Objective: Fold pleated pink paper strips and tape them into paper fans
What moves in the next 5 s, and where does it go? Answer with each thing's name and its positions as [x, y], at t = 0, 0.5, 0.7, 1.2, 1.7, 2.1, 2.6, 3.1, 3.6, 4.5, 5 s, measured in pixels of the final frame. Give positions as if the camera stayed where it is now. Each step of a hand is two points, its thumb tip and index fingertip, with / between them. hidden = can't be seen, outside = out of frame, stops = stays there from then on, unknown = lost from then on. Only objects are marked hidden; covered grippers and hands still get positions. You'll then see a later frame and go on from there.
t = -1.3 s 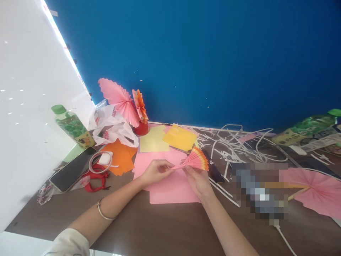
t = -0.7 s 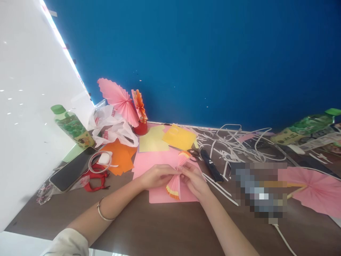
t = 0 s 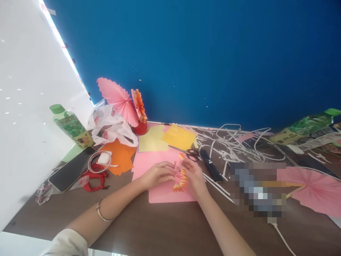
pleated pink paper fan with orange and yellow edge: [180, 174] [183, 171] [178, 165] [179, 162] [175, 165] [176, 162] [177, 165] [179, 164] [180, 167] [176, 168] [176, 167]
left hand: [175, 181]/[178, 178] [173, 177]/[173, 177] [171, 174]/[171, 172] [173, 175]/[174, 171] [168, 169]/[171, 166] [171, 173]/[172, 172] [172, 174]/[175, 173] [173, 174]/[174, 164] [170, 170]/[174, 166] [170, 169]/[167, 164] [169, 168]/[169, 163]
right hand: [179, 166]/[180, 163] [184, 164]/[186, 157] [193, 177]/[184, 159] [183, 172]/[189, 162] [180, 176]/[182, 173] [182, 173]/[183, 167] [181, 171]/[180, 167] [182, 169]/[182, 162] [180, 174]/[184, 152] [181, 172]/[183, 168] [181, 170]/[183, 168]

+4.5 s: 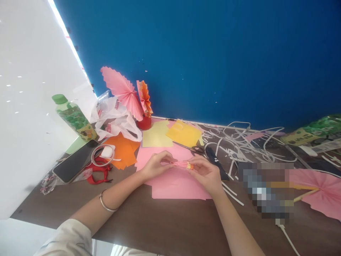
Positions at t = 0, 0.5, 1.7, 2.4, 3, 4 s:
pleated pink paper fan with orange and yellow edge: [182, 165] [182, 164] [181, 160] [183, 160] [176, 154] [164, 154]
left hand: [175, 166]/[172, 161] [174, 164]/[174, 159] [169, 164]/[173, 162] [173, 166]/[169, 165] [161, 161]/[162, 166] [163, 161]/[157, 167]
right hand: [187, 169]/[189, 165] [188, 167]/[190, 165] [185, 171]/[187, 152] [185, 159]/[184, 165] [204, 159]/[195, 157] [192, 160]/[189, 168]

